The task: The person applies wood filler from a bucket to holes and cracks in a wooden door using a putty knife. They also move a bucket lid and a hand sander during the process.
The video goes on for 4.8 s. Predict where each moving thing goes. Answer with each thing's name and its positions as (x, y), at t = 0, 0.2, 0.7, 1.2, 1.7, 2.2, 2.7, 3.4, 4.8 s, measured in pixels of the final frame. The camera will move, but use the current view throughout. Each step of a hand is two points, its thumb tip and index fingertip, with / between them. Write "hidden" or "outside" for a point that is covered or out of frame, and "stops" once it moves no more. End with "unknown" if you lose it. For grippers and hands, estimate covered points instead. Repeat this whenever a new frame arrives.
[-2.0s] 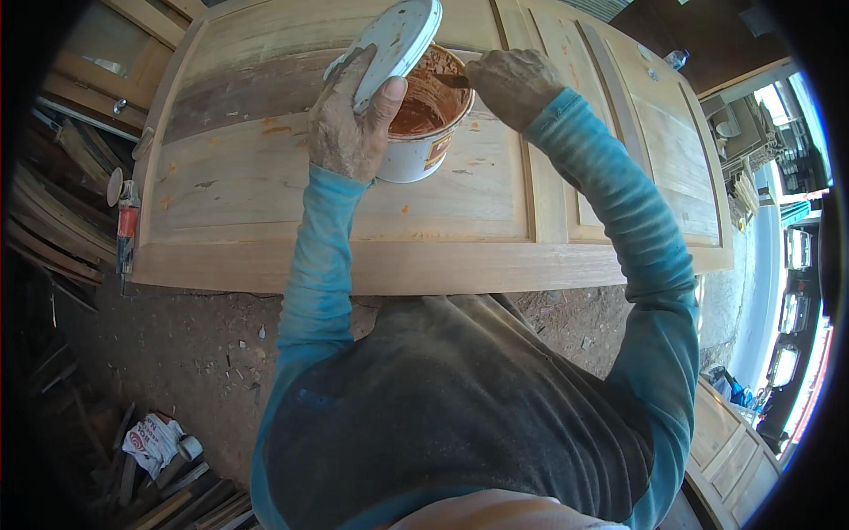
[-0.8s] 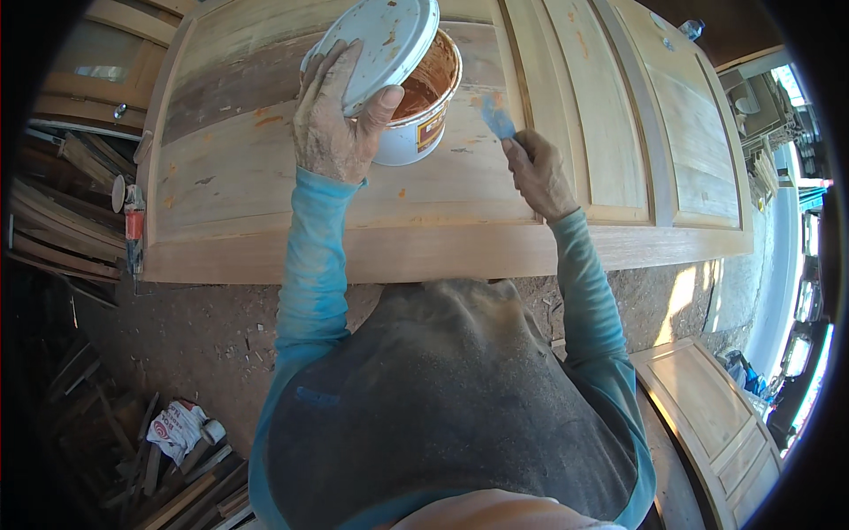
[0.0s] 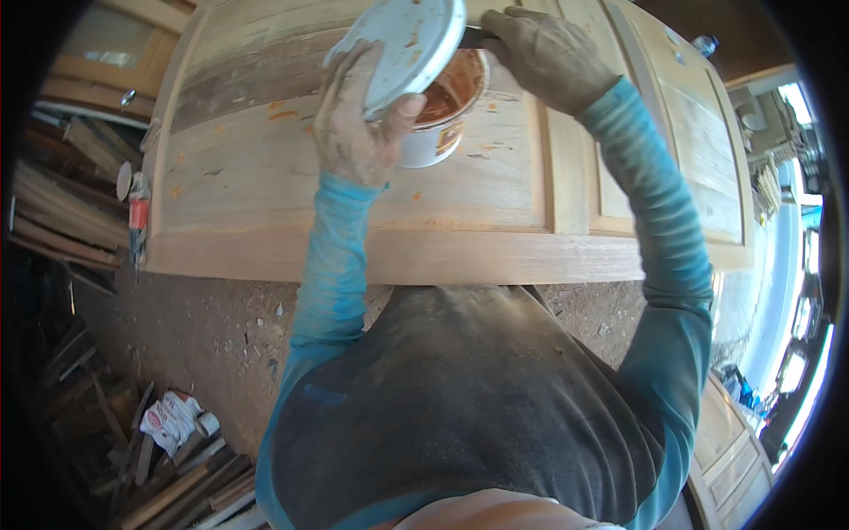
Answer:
white bucket of wood filler: (431, 117) (431, 117) (431, 117) (431, 117) (431, 117) (408, 124) (406, 130) (397, 137) (318, 351)
white round bucket lid: (405, 48) (403, 46) (412, 68) (419, 79) (419, 79) (426, 73) (432, 76) (421, 81) (272, 357)
putty knife: (480, 38) (474, 73) (557, 94) (539, 130) (578, 184) (578, 85) (470, 84) (497, 121) (474, 259)
left hand: (432, 102)/(378, 48) (429, 103)/(377, 48) (433, 108)/(404, 64) (494, 35)/outside (510, 31)/outside (440, 15)/(426, 12) (438, 14)/(437, 13) (431, 29)/(416, 21) (179, 429)/(216, 373)
right hand: (488, 40)/(492, 30) (481, 86)/(494, 83) (556, 117)/(555, 110) (538, 148)/(530, 144) (576, 195)/(570, 190) (554, 133)/(583, 87) (491, 128)/(494, 90) (510, 169)/(525, 129) (487, 293)/(484, 274)

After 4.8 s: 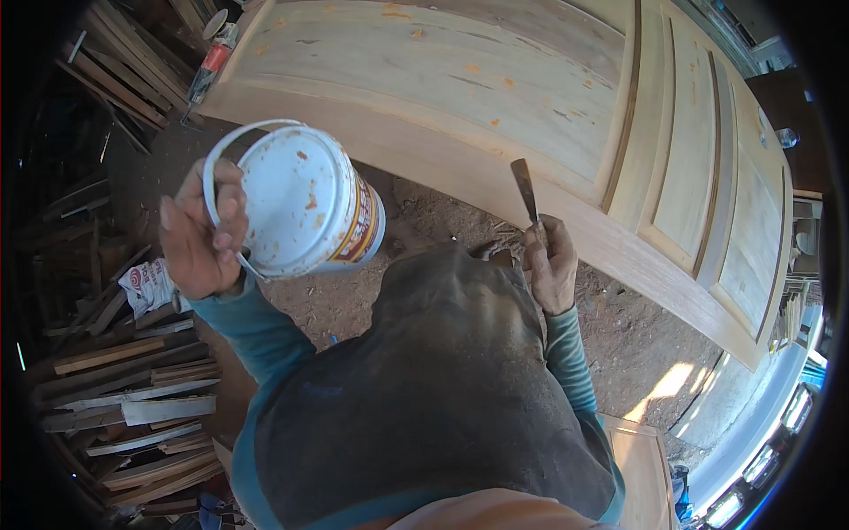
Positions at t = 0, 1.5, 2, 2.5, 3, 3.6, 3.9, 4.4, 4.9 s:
white bucket of wood filler: (338, 219) (266, 185) (231, 187) (219, 224) (211, 252) (187, 216) (155, 199) (130, 140) (214, 83)
white round bucket lid: (289, 201) (262, 175) (222, 176) (211, 216) (205, 247) (184, 212) (151, 194) (128, 122) (222, 43)
putty knife: (529, 201) (275, 169) (257, 200) (246, 233) (232, 262) (196, 219) (197, 204) (208, 184) (264, 199)
left hand: (152, 201)/(230, 164) (193, 158)/(232, 180) (187, 176)/(215, 200) (184, 217)/(207, 236) (182, 245)/(201, 258) (160, 206)/(174, 217) (130, 198)/(151, 204) (109, 95)/(129, 91) (198, 6)/outside
right hand: (530, 238)/(532, 222) (284, 172)/(301, 181) (259, 211)/(272, 217) (252, 249)/(264, 252) (240, 273)/(249, 275) (200, 236)/(212, 239) (188, 238)/(199, 229) (198, 195)/(208, 189) (249, 200)/(257, 203)

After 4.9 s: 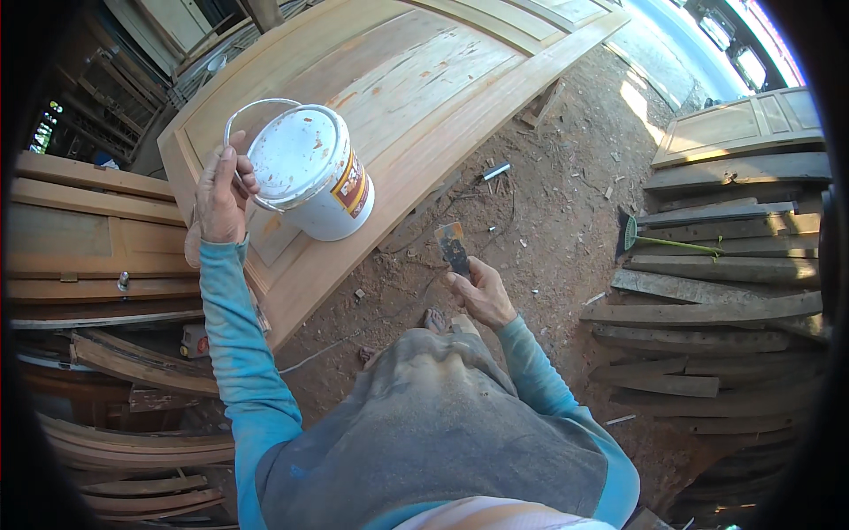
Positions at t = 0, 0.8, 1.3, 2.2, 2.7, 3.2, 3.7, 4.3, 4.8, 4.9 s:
white bucket of wood filler: (329, 192) (294, 215) stops
putty knife: (456, 257) (391, 260) (381, 279) (362, 136) (358, 134) (379, 196) (340, 240) (333, 239) (325, 255) (327, 253)
red and black hand sander: (195, 246) (225, 278) (227, 264) stops
left hand: (225, 147)/(243, 136) (254, 306)/(220, 283) (239, 298)/(215, 266) (332, 198)/(289, 139) (326, 195)/(287, 145) (321, 206)/(288, 146) (318, 206)/(286, 145) (307, 162)/(288, 123) (303, 174)/(277, 132) (303, 174)/(277, 132)
right hand: (449, 276)/(451, 277) (382, 278)/(383, 275) (370, 296)/(374, 291) (340, 156)/(360, 158) (336, 151)/(352, 158) (376, 203)/(371, 199) (335, 242)/(331, 244) (322, 249)/(325, 228) (316, 261)/(325, 233) (317, 260)/(326, 233)

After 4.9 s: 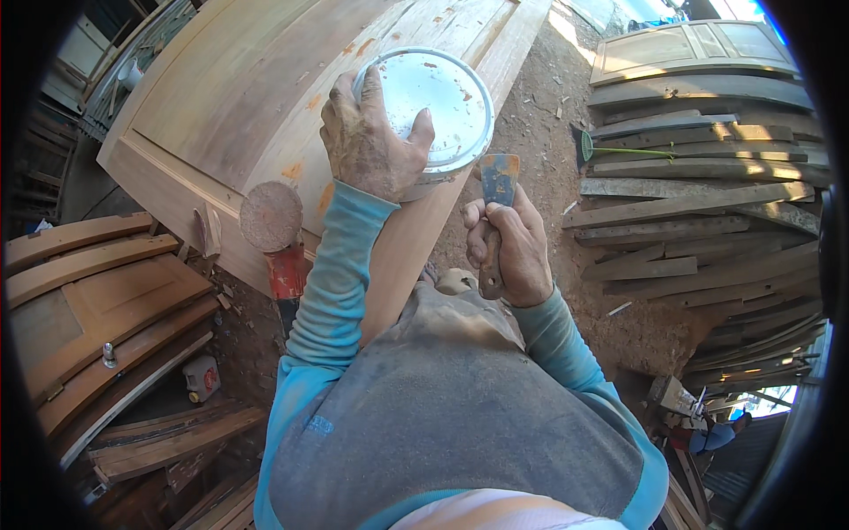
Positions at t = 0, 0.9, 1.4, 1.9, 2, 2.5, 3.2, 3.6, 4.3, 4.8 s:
white bucket of wood filler: (424, 172) (424, 172) (424, 172) (424, 172) (424, 172) (424, 172) (424, 172) (424, 172) (422, 129) (434, 129)
white round bucket lid: (426, 111) (422, 102) (418, 105) (429, 117) (431, 114) (433, 107) (430, 110) (420, 107) (289, 78) (350, 45)
putty knife: (497, 199) (495, 182) (490, 181) (508, 188) (502, 189) (499, 177) (518, 135) (508, 135) (504, 136) (514, 144)
left hand: (422, 119)/(368, 71) (417, 112)/(365, 70) (416, 115)/(363, 72) (435, 134)/(379, 84) (434, 130)/(379, 81) (458, 136)/(391, 85) (475, 175)/(413, 81) (473, 150)/(419, 78) (326, 106)/(308, 96) (360, 86)/(348, 86)
right hand: (494, 208)/(478, 180) (503, 173)/(475, 176) (487, 184)/(470, 175) (514, 175)/(485, 188) (511, 176)/(489, 188) (507, 162)/(495, 186) (500, 127)/(492, 127) (492, 129)/(485, 125) (481, 140)/(480, 129) (493, 142)/(489, 132)

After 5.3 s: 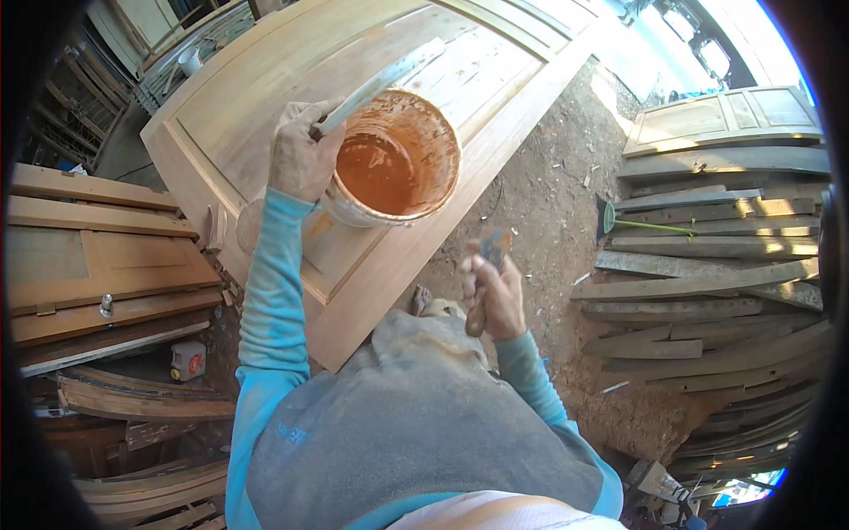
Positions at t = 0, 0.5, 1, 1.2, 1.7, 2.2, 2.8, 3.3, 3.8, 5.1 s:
white bucket of wood filler: (389, 162) (401, 198) (406, 240) (412, 242) (411, 235) (412, 237) (405, 232) (403, 229) (424, 238) (347, 237)
white round bucket lid: (379, 86) (410, 124) (445, 157) (458, 161) (455, 151) (460, 155) (462, 153) (470, 168) (497, 188) hidden
putty knife: (490, 262) (492, 250) hidden hidden hidden hidden hidden (469, 229) (455, 261) (364, 354)
left hand: (341, 124)/(339, 105) (357, 151)/(358, 123) (393, 174)/(386, 148) (402, 174)/(397, 146) (402, 162)/(396, 137) (419, 163)/(404, 135) (416, 159)/(406, 131) (412, 157)/(406, 130) (426, 166)/(422, 143) (363, 106)/(358, 87)
right hand: (475, 261)/(470, 245) (490, 277)/(480, 259) (445, 220)/(434, 203) (419, 195)/(402, 178) (419, 196)/(406, 190) (413, 194)/(401, 189) (437, 202)/(422, 200) (492, 234)/(488, 222) (474, 261)/(477, 254) (361, 369)/(367, 352)

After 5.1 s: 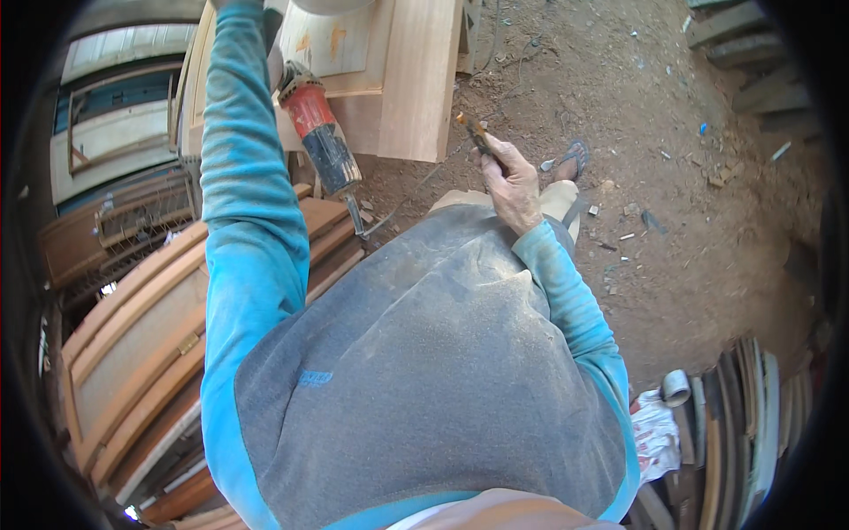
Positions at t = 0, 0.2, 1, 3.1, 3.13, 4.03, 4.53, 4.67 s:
putty knife: (478, 139) (472, 147) (459, 149) (465, 139) (461, 138) (457, 159) (462, 146) (454, 139)
right hand: (485, 161)/(479, 136) (475, 164)/(470, 137) (472, 174)/(463, 138) (460, 158)/(468, 127) (458, 158)/(466, 126) (458, 179)/(460, 146) (462, 169)/(465, 134) (454, 165)/(458, 130)

